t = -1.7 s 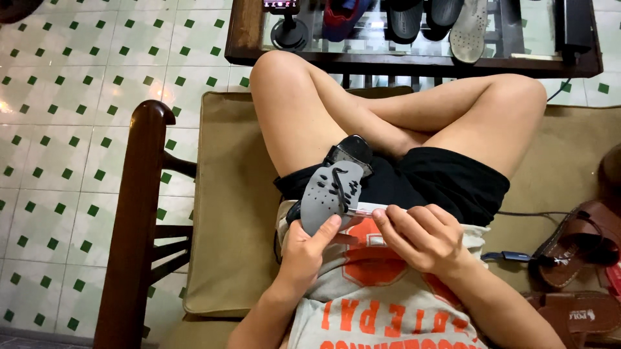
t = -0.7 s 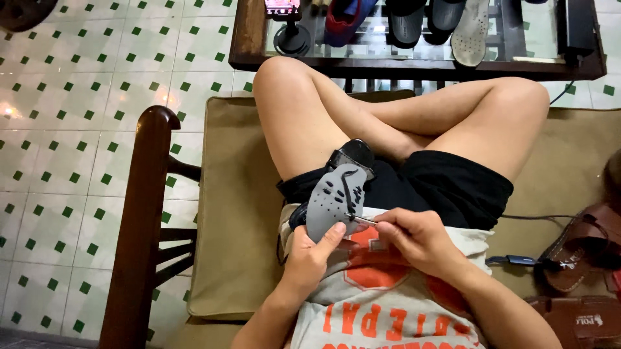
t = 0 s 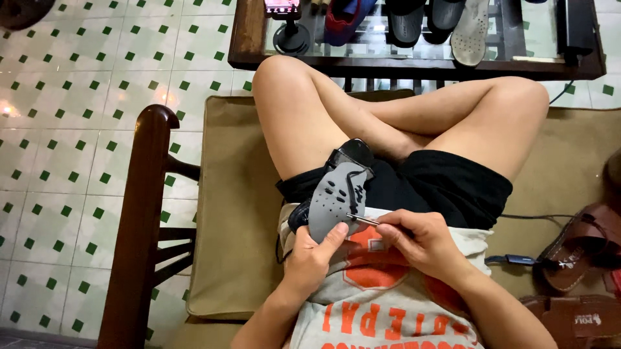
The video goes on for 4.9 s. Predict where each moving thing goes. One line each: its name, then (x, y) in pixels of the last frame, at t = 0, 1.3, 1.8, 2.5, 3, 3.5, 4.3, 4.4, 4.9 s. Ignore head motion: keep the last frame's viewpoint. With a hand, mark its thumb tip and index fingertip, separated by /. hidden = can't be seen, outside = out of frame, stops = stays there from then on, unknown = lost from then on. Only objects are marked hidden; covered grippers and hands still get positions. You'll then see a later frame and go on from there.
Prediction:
left hand: (342, 225)/(323, 242) (342, 224)/(337, 231) (344, 224)/(341, 230) (343, 223)/(334, 236) (346, 223)/(350, 240) (345, 224)/(324, 238) (349, 215)/(365, 222) (348, 216)/(364, 222) (347, 216)/(362, 217)
right hand: (380, 228)/(377, 227) (377, 228)/(382, 223) (384, 226)/(384, 224) (382, 225)/(385, 221) (383, 225)/(388, 221) (380, 230)/(385, 228) (390, 219)/(388, 221) (383, 224)/(385, 218) (381, 225)/(386, 218)

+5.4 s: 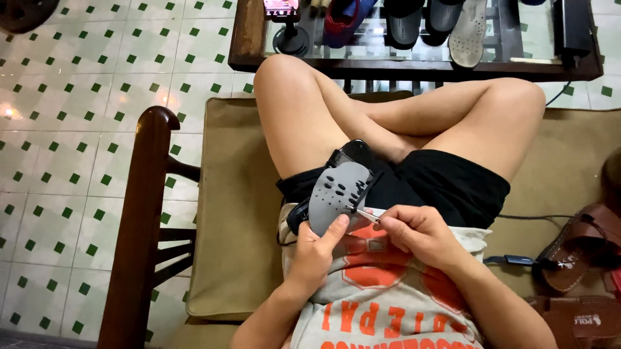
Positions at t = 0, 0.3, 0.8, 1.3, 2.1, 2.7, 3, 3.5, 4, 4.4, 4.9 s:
left hand: (347, 216)/(363, 216) (344, 214)/(361, 215) (344, 215)/(350, 225) (345, 214)/(363, 213) (343, 217)/(332, 227) (344, 217)/(350, 222) (344, 216)/(338, 226) (349, 219)/(366, 218) (346, 218)/(349, 225) (350, 220)/(363, 219) (348, 220)/(350, 226)
right hand: (382, 222)/(382, 236) (383, 221)/(379, 212) (380, 225)/(379, 219) (383, 224)/(378, 221) (377, 226)/(378, 226) (380, 226)/(374, 220) (382, 224)/(374, 219) (382, 230)/(378, 237) (378, 225)/(383, 217) (381, 227)/(382, 238) (377, 225)/(383, 217)

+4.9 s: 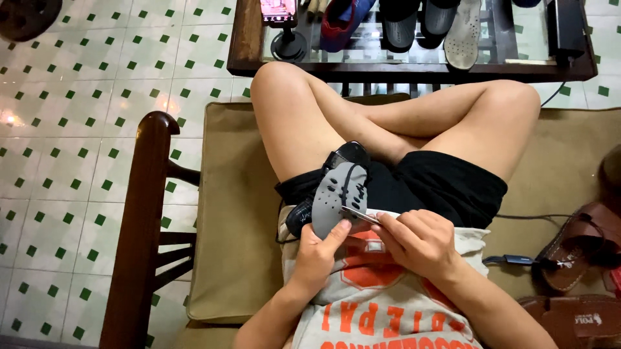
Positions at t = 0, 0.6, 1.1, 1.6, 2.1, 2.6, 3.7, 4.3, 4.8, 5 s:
metal tweezers: (362, 214) (363, 215) (364, 220) (361, 214) (369, 213) (375, 209) (365, 215) (364, 215) stops
left hand: (345, 221)/(348, 227) (350, 223)/(356, 229) (348, 224)/(336, 230) (350, 223)/(359, 229) (347, 219)/(364, 218) (338, 215)/(355, 211) (343, 216)/(361, 212) (341, 217)/(359, 211) (348, 219)/(365, 216) (348, 220)/(365, 218)
right hand: (375, 226)/(380, 217) (377, 228)/(383, 221) (379, 226)/(382, 236) (379, 226)/(381, 220) (389, 223)/(387, 217) (395, 219)/(391, 212) (384, 218)/(377, 209) (384, 219)/(377, 209) (385, 223)/(374, 213) (383, 225)/(378, 221)

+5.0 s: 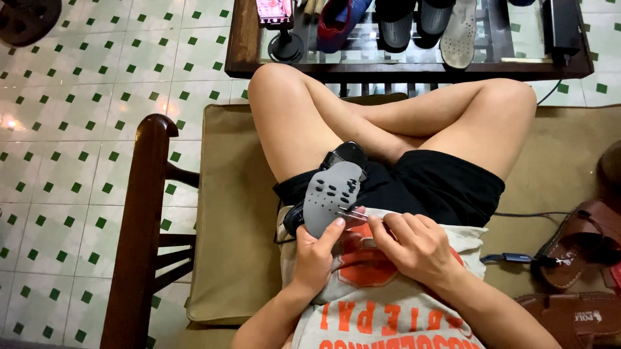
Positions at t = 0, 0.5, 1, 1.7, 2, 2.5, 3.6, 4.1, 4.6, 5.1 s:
left hand: (343, 218)/(360, 216) (343, 219)/(356, 215) (339, 221)/(338, 219) (343, 219)/(359, 217) (342, 219)/(348, 224) (345, 220)/(351, 222) (344, 221)/(347, 215) (348, 221)/(366, 225) stops
right hand: (378, 223)/(373, 219) (374, 225)/(370, 219) (377, 221)/(367, 208) (390, 217)/(369, 211) (379, 225)/(368, 209) (381, 219)/(376, 233) (380, 219)/(375, 212) (378, 222)/(375, 218) stops

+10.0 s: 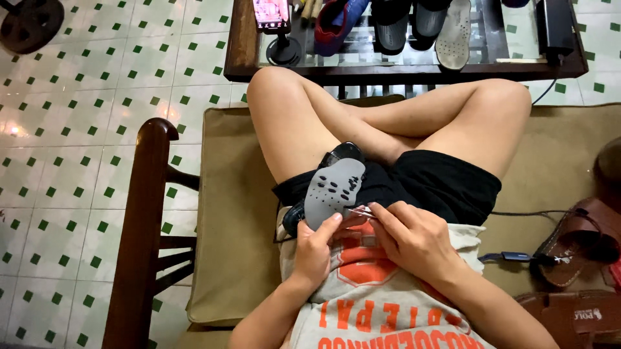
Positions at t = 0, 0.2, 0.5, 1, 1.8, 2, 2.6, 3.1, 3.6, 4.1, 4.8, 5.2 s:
black sandal with gray perforated upper and black lace: (331, 193) (333, 193) (335, 192) (337, 192) (335, 191) (335, 190) (336, 187) (336, 176) (365, 56) outside outside outside
metal tweezers: (361, 211) (362, 210) (361, 210) (361, 211) (358, 209) (364, 208) (365, 190) (362, 162) (417, 69) outside outside outside
left hand: (341, 216)/(359, 214) (344, 216)/(360, 216) (347, 215)/(363, 216) (364, 206)/(359, 218) (361, 204)/(354, 218) (354, 205)/(357, 211) (363, 223)/(360, 240) (298, 197)/(301, 188) (335, 79)/(333, 75) (290, 16)/outside outside outside
right hand: (373, 219)/(372, 206) (372, 218)/(372, 206) (375, 218)/(371, 204) (380, 232)/(374, 219) (375, 221)/(370, 214) (375, 213)/(369, 225) (353, 202)/(354, 210) (360, 173)/(363, 175) (390, 44)/(400, 48) outside outside outside

